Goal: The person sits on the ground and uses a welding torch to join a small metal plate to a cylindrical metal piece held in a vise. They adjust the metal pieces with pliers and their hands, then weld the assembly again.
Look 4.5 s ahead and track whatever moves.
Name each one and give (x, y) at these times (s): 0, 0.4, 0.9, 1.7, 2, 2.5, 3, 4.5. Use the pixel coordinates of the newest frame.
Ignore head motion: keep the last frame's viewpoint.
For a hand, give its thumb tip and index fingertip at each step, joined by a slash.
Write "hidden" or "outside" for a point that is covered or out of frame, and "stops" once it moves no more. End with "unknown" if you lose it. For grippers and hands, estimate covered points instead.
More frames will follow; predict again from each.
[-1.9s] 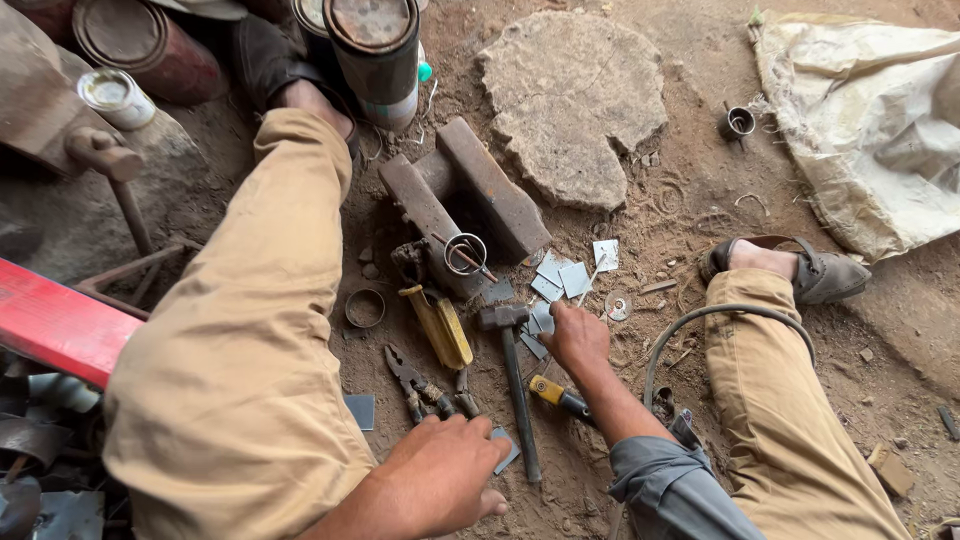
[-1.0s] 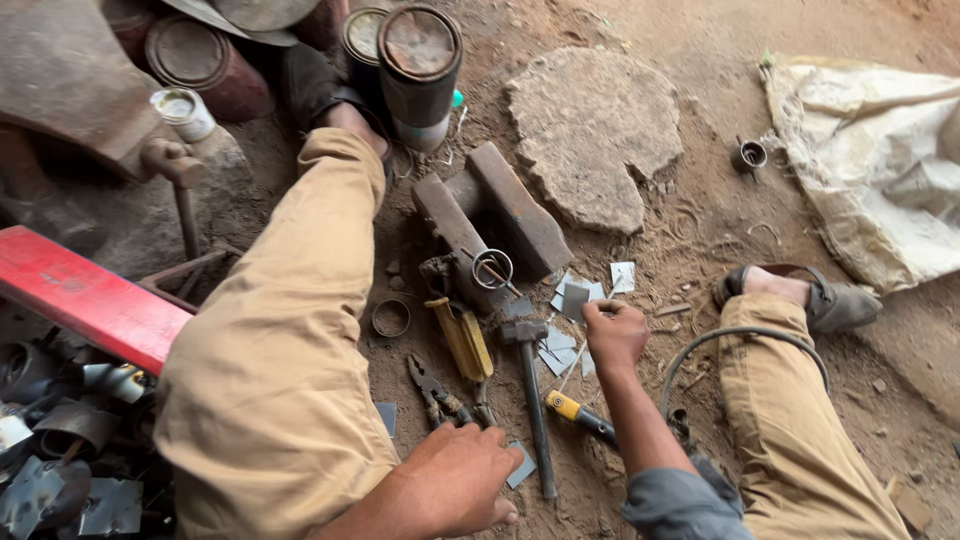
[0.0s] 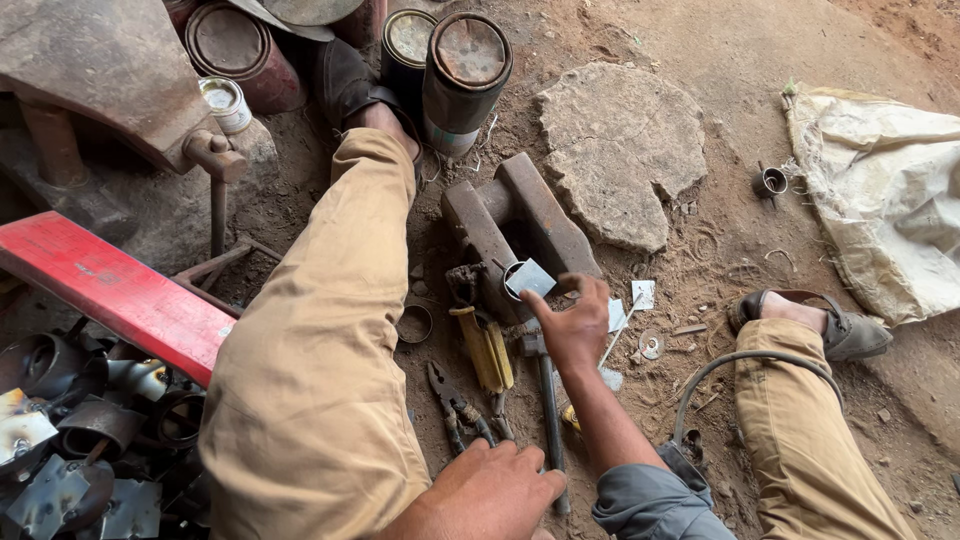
left hand: (542, 532)/(542, 491) (539, 526)/(540, 493) (536, 525)/(539, 496) outside/(537, 497) outside/(534, 499) outside/(535, 497) outside/(535, 495) outside/(530, 493)
right hand: (523, 296)/(562, 282) (513, 310)/(548, 253) (507, 307)/(540, 252) (518, 322)/(524, 243) (520, 318)/(530, 242) (518, 321)/(527, 242) (519, 320)/(528, 242) (541, 337)/(562, 263)

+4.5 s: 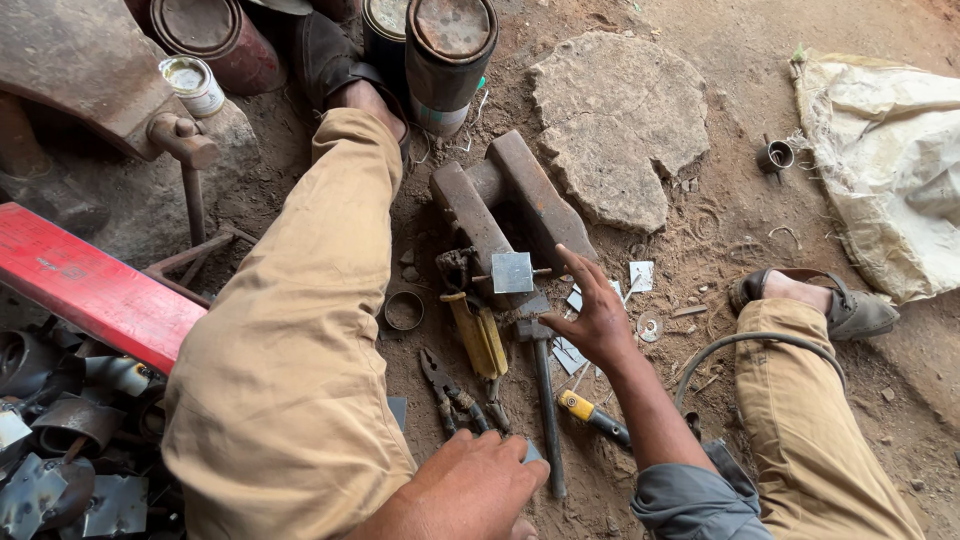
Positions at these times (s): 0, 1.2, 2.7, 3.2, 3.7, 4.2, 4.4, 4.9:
left hand: outside/(525, 479) (525, 519)/(521, 479) (536, 521)/(533, 491) (529, 514)/(529, 482) (513, 524)/(497, 474) (471, 439)/(469, 449) (464, 422)/(468, 419) (517, 307)/(495, 230)
right hand: (537, 321)/(558, 245) (526, 315)/(536, 241) (527, 307)/(520, 254) (539, 318)/(546, 245) (611, 394)/(615, 353) (559, 408)/(559, 376) (557, 409)/(557, 377) (561, 423)/(559, 382)

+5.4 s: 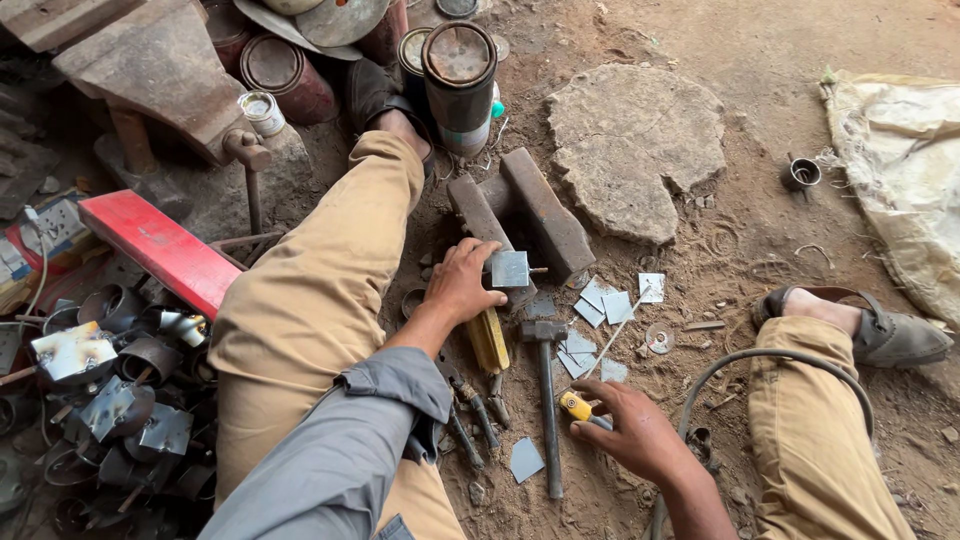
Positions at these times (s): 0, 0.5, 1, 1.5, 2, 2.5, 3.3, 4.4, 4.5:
left hand: (513, 300)/(506, 231) (514, 294)/(508, 238) (513, 294)/(508, 240) (514, 295)/(509, 241) (514, 295)/(507, 241) (513, 294)/(508, 240) (514, 298)/(507, 224) (504, 294)/(496, 256) (509, 293)/(500, 253)
right hand: (572, 432)/(575, 388) (574, 436)/(574, 389) (575, 437)/(577, 392) (575, 437)/(578, 392) (574, 437)/(573, 390) (574, 436)/(576, 391) (574, 435)/(576, 392) (475, 433)/(486, 393) (465, 438)/(478, 389)

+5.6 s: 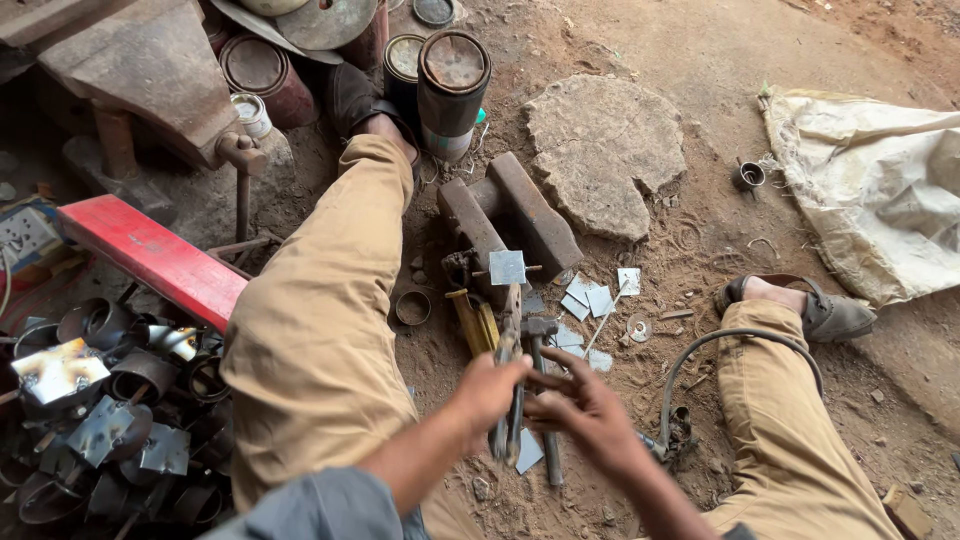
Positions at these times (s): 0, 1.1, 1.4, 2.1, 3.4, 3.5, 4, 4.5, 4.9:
worn metal pliers: (509, 360) (481, 300) stops
yellow and black welding electrode holder: hidden (584, 411) (584, 410) (729, 345) (671, 390) (672, 390) (674, 386) stops
left hand: (525, 361)/(526, 378) (471, 339)/(449, 302) (473, 331)/(448, 303) (469, 329)/(451, 305) (457, 346)/(441, 318) stops
right hand: (548, 396)/(546, 354) (595, 443)/(591, 400) (590, 437)/(592, 401) (719, 372)/(708, 352) (638, 410)/(656, 399) stops

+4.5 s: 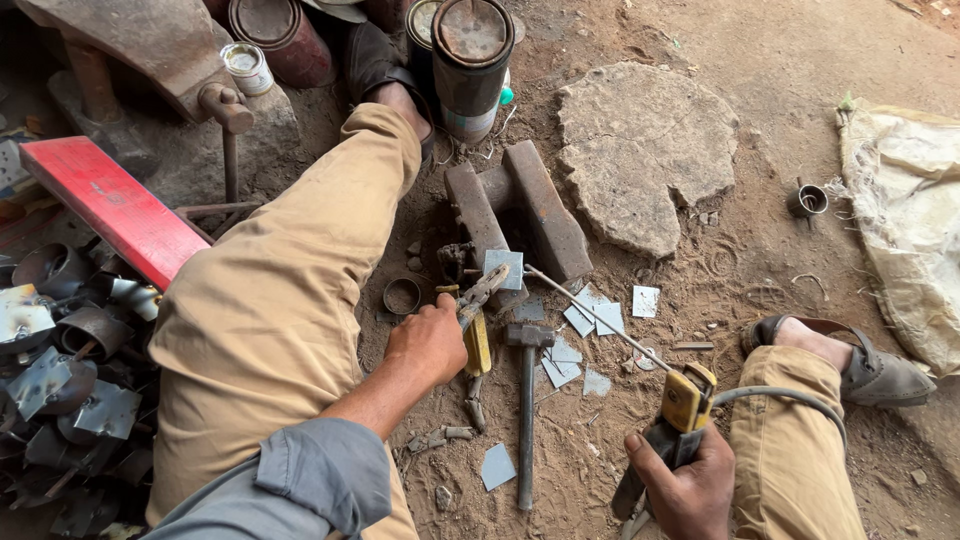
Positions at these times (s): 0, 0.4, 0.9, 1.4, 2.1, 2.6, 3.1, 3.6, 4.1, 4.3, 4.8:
left hand: (448, 344)/(436, 312) (448, 343)/(436, 310) (447, 344)/(436, 311) (450, 345)/(437, 311) (446, 344)/(436, 313) (442, 343)/(435, 308) (442, 345)/(435, 310) (447, 335)/(440, 312) (444, 345)/(436, 308) (445, 344)/(437, 307) (458, 326)/(443, 313)

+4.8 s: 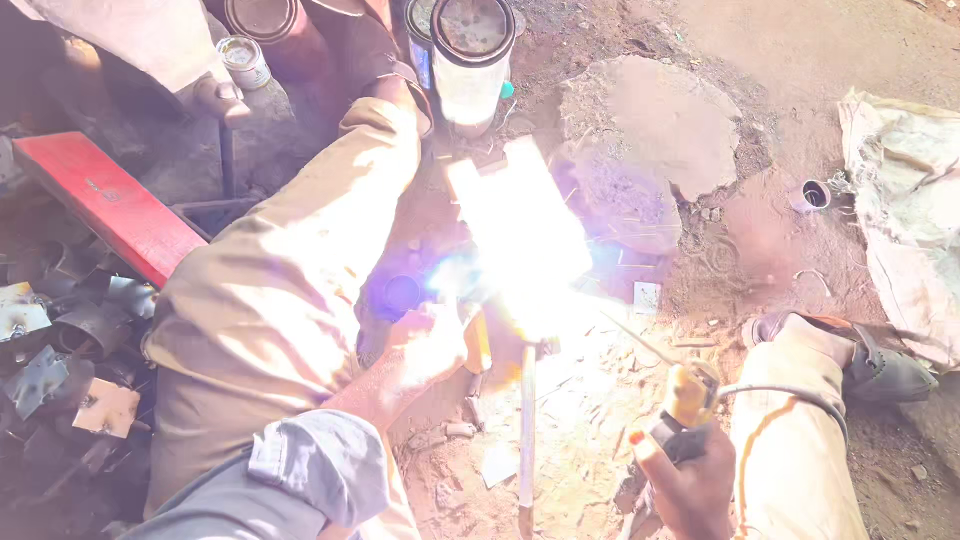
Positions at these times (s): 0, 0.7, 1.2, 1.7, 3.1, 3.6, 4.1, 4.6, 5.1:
worn metal pliers: (473, 296) (474, 295) (474, 296) (474, 295) (477, 305) (484, 307) stops
yellow and black welding electrode holder: (682, 424) (676, 423) (688, 429) (681, 426) (713, 434) (665, 420) stops
left hand: (458, 323)/(443, 310) (446, 336)/(440, 311) (460, 321)/(444, 316) (448, 341)/(438, 309) (461, 354)/(439, 304) (492, 337)/(454, 323) stops
right hand: (642, 434)/(664, 424) (634, 437)/(656, 433) (646, 436)/(665, 431) (641, 439)/(661, 436) (658, 436)/(684, 427) (612, 437)/(645, 396) (616, 434)/(646, 402) stops

